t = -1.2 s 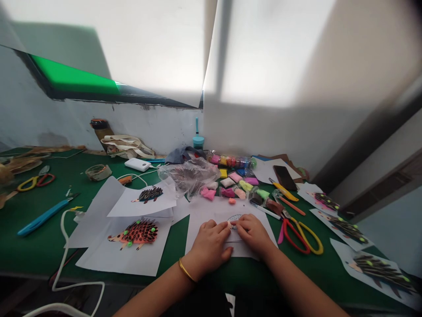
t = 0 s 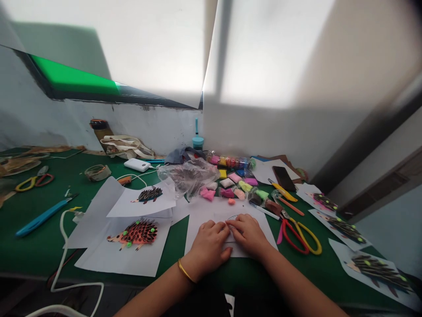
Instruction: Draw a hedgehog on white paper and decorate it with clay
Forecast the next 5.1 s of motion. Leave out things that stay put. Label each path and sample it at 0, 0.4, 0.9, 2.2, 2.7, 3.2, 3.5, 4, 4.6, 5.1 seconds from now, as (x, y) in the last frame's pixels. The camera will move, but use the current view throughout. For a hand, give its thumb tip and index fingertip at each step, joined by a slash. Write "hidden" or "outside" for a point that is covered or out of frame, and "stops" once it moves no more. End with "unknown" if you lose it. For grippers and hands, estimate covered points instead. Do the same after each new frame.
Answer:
left hand: (231, 251)/(232, 232) (232, 253)/(232, 229) (222, 236)/(224, 231) (222, 236)/(227, 228) stops
right hand: (233, 228)/(226, 222) (236, 226)/(228, 222) (238, 233)/(229, 234) (237, 233)/(226, 229) (236, 233)/(227, 230) (236, 233)/(226, 229) (235, 232)/(225, 227) (235, 231)/(225, 223) stops

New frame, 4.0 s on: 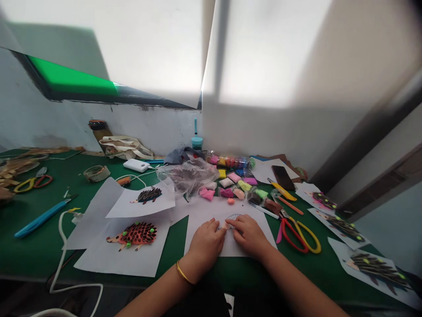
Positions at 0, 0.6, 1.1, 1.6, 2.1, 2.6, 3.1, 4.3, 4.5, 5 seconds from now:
left hand: (222, 235)/(226, 229) (222, 235)/(227, 228) (222, 235)/(227, 229) (221, 236)/(227, 229) (226, 235)/(221, 227) (227, 225)/(222, 225) (226, 230)/(223, 227) (220, 235)/(223, 222) (223, 239)/(223, 227) (218, 227)/(217, 215)
right hand: (235, 230)/(225, 223) (235, 229)/(225, 220) (235, 228)/(226, 223) (236, 229)/(227, 226) (243, 223)/(232, 215) (242, 228)/(230, 223) (240, 231)/(227, 228) (244, 226)/(237, 220) (248, 226)/(243, 221) (242, 232)/(234, 222)

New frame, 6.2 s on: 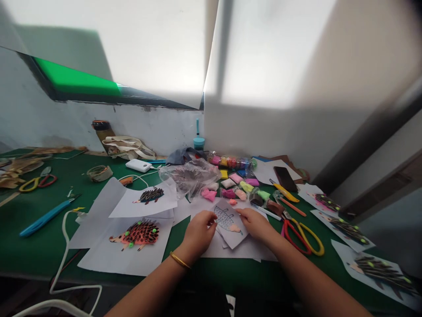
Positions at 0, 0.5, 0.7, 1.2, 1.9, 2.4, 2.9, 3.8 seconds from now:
left hand: (215, 224)/(217, 220) (230, 248)/(230, 248) (229, 247)/(228, 248) (225, 242)/(223, 242) (228, 235)/(230, 223) (228, 234)/(230, 223) (227, 234)/(233, 229) (226, 234)/(233, 224)
right hand: (242, 216)/(233, 210) (242, 219)/(235, 217) (243, 225)/(234, 220) (240, 224)/(230, 215) (241, 227)/(229, 221) (241, 228)/(230, 222) (241, 228)/(230, 222) (242, 232)/(230, 224)

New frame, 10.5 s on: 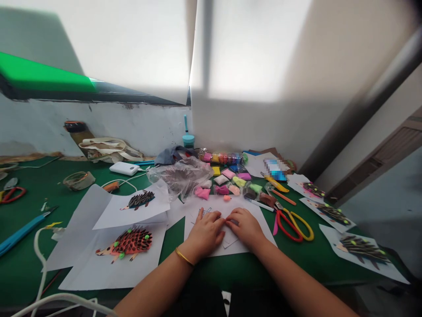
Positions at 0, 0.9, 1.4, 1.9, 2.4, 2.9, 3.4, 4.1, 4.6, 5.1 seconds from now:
right hand: (228, 221)/(226, 221) (233, 225)/(228, 221) (236, 231)/(227, 226) stops

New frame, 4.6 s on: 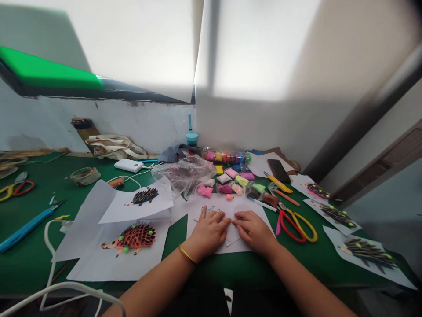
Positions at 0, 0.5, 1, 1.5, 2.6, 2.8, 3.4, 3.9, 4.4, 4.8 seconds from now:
small white paper with hedgehog outline: (218, 217) (218, 217) (218, 217) (218, 217) (218, 217) (218, 217) (218, 217) (215, 217) (221, 224) (223, 229)
peach clay piece: (231, 220) (230, 219) (230, 220) (231, 220) (230, 220) (231, 220) (231, 220) (221, 226) (216, 235) (213, 236)
left hand: (226, 230)/(232, 221) (226, 230)/(231, 220) (226, 230)/(232, 223) (227, 229)/(231, 223) (226, 230)/(231, 223) (226, 229)/(231, 223) (225, 231)/(232, 218) (211, 219)/(209, 207) (210, 219)/(214, 212) (211, 218)/(214, 210)
right hand: (240, 226)/(231, 222) (239, 226)/(230, 220) (239, 226)/(231, 221) (239, 226)/(231, 222) (239, 228)/(230, 223) (240, 226)/(230, 220) (241, 226)/(232, 214) (241, 228)/(230, 220) (239, 223)/(231, 211) (238, 224)/(231, 216)

